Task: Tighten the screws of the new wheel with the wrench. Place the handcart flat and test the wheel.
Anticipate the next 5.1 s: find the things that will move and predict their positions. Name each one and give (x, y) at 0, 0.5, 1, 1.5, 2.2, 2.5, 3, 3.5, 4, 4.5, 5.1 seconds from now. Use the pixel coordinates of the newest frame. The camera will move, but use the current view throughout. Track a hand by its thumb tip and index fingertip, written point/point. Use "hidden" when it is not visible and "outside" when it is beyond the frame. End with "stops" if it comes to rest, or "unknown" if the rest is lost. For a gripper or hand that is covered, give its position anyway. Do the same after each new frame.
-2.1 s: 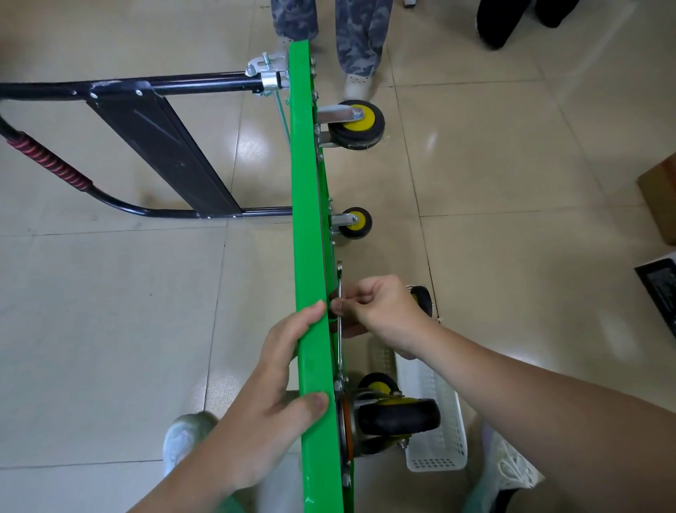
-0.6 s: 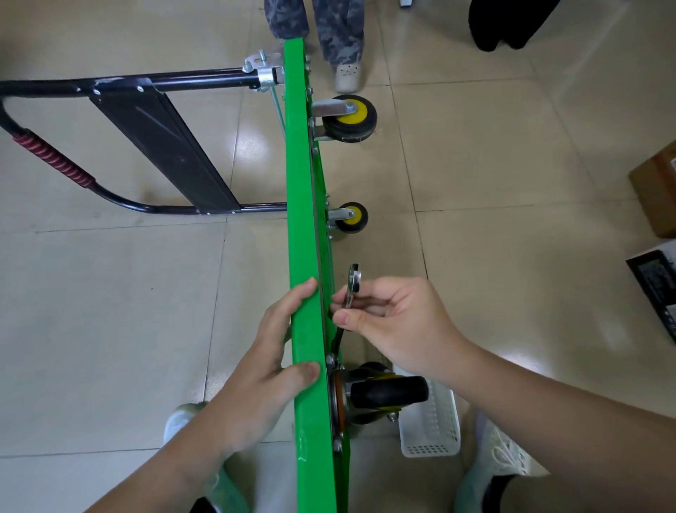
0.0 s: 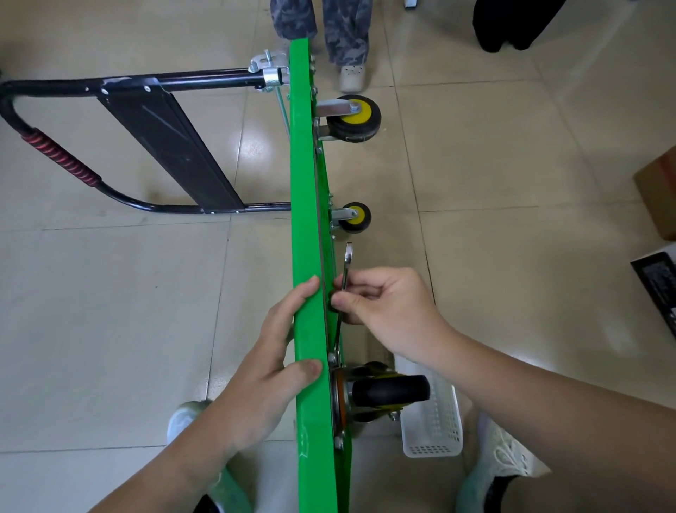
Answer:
green handcart with black handle: (313, 257) (313, 255) (315, 254) (314, 257) (316, 249) (311, 250) (316, 260) (302, 263) outside stops
silver open-end wrench: (342, 301) (336, 303) (336, 304) (337, 307) (338, 299) (394, 266) (430, 405) (413, 408) (452, 464) hidden hidden
left hand: (319, 373)/(321, 284) (321, 371)/(322, 286) (318, 368)/(324, 284) (318, 363)/(325, 279) (323, 359)/(325, 275) (320, 358)/(321, 274) (319, 359)/(329, 279) (316, 358)/(316, 285) (318, 376)/(311, 305) unknown
right hand: (332, 301)/(328, 284) (326, 297)/(331, 288) (327, 289)/(330, 289) (327, 290)/(333, 291) (331, 281)/(336, 286) (391, 251)/(395, 256) (432, 393)/(436, 403) (420, 400)/(425, 400) (449, 407)/(447, 363) unknown

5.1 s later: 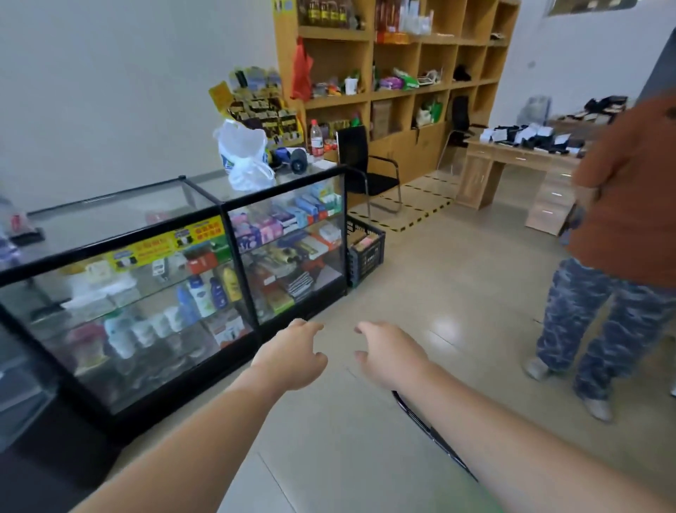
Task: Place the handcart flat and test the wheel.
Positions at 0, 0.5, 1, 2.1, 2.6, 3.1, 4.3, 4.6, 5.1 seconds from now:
green handcart with black handle: (433, 436) (433, 436) (433, 436) (433, 436) (433, 436) (433, 436) outside outside outside
left hand: (319, 350)/(321, 318) (218, 278)/(220, 261) (235, 211)/(237, 199) (391, 166)/(403, 161) (484, 199)/(500, 202) (514, 253)/(525, 270) (480, 389)/(476, 406) (472, 400)/(467, 412) (465, 397)/(460, 400)
right hand: (354, 350)/(356, 327) (247, 272)/(254, 263) (257, 210)/(261, 203) (404, 172)/(414, 173) (493, 211)/(507, 215) (498, 262)/(500, 273) (420, 352)/(412, 364) (414, 354)/(413, 359) (404, 348)/(402, 349)

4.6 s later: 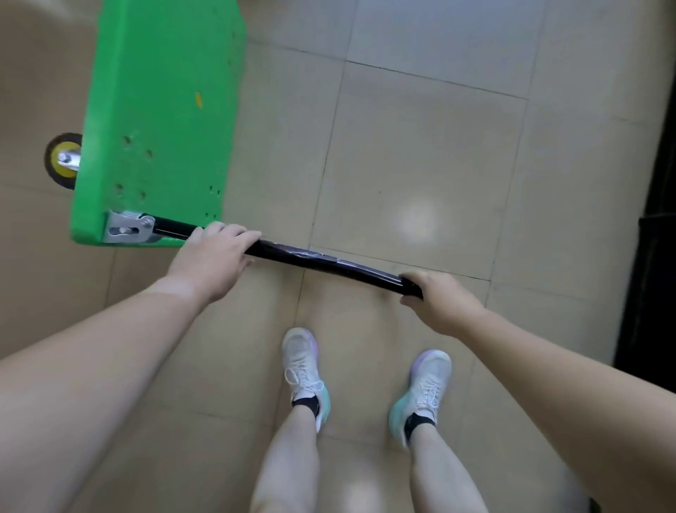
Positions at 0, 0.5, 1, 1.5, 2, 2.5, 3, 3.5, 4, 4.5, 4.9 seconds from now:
green handcart with black handle: (174, 106) (208, 108) (267, 124) (246, 123) (232, 109) (334, 168) (238, 367) outside (125, 395) (218, 431) (209, 458)
left hand: (250, 256)/(255, 232) (264, 251)/(275, 245) (449, 332)/(452, 283) (418, 324)/(420, 289) (437, 377)/(450, 350) (532, 415)/(560, 380) outside outside outside outside outside
right hand: (405, 299)/(401, 289) (436, 292)/(439, 291) (481, 328)/(483, 322) (514, 359)/(512, 338) (493, 384)/(465, 344) (589, 402)/(600, 407) outside outside outside outside outside

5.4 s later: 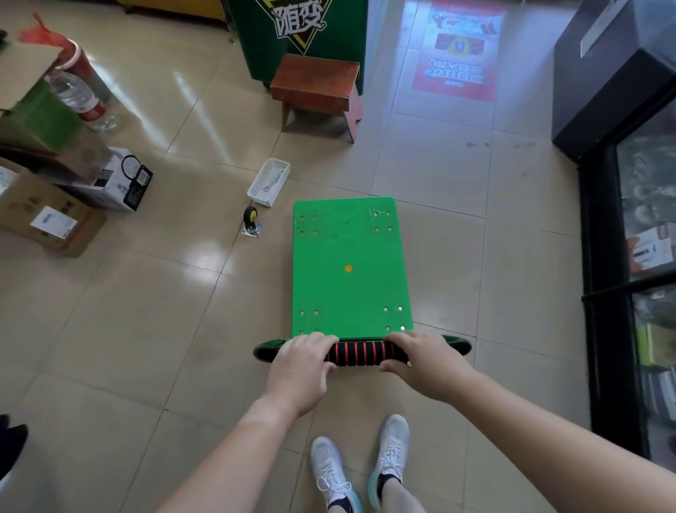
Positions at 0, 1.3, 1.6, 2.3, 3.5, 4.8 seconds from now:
green handcart with black handle: (349, 269) (331, 144) (335, 138) (342, 183) (342, 150) (338, 170)
left hand: (332, 357)/(337, 333) (322, 188)/(324, 177) (323, 178)/(323, 166) (329, 278)/(331, 266) (320, 207)/(324, 202) (323, 235)/(324, 229)
right hand: (379, 359)/(387, 344) (361, 183)/(369, 183) (359, 171)/(366, 170) (376, 273)/(375, 266) (367, 196)/(368, 193) (371, 226)/(373, 222)

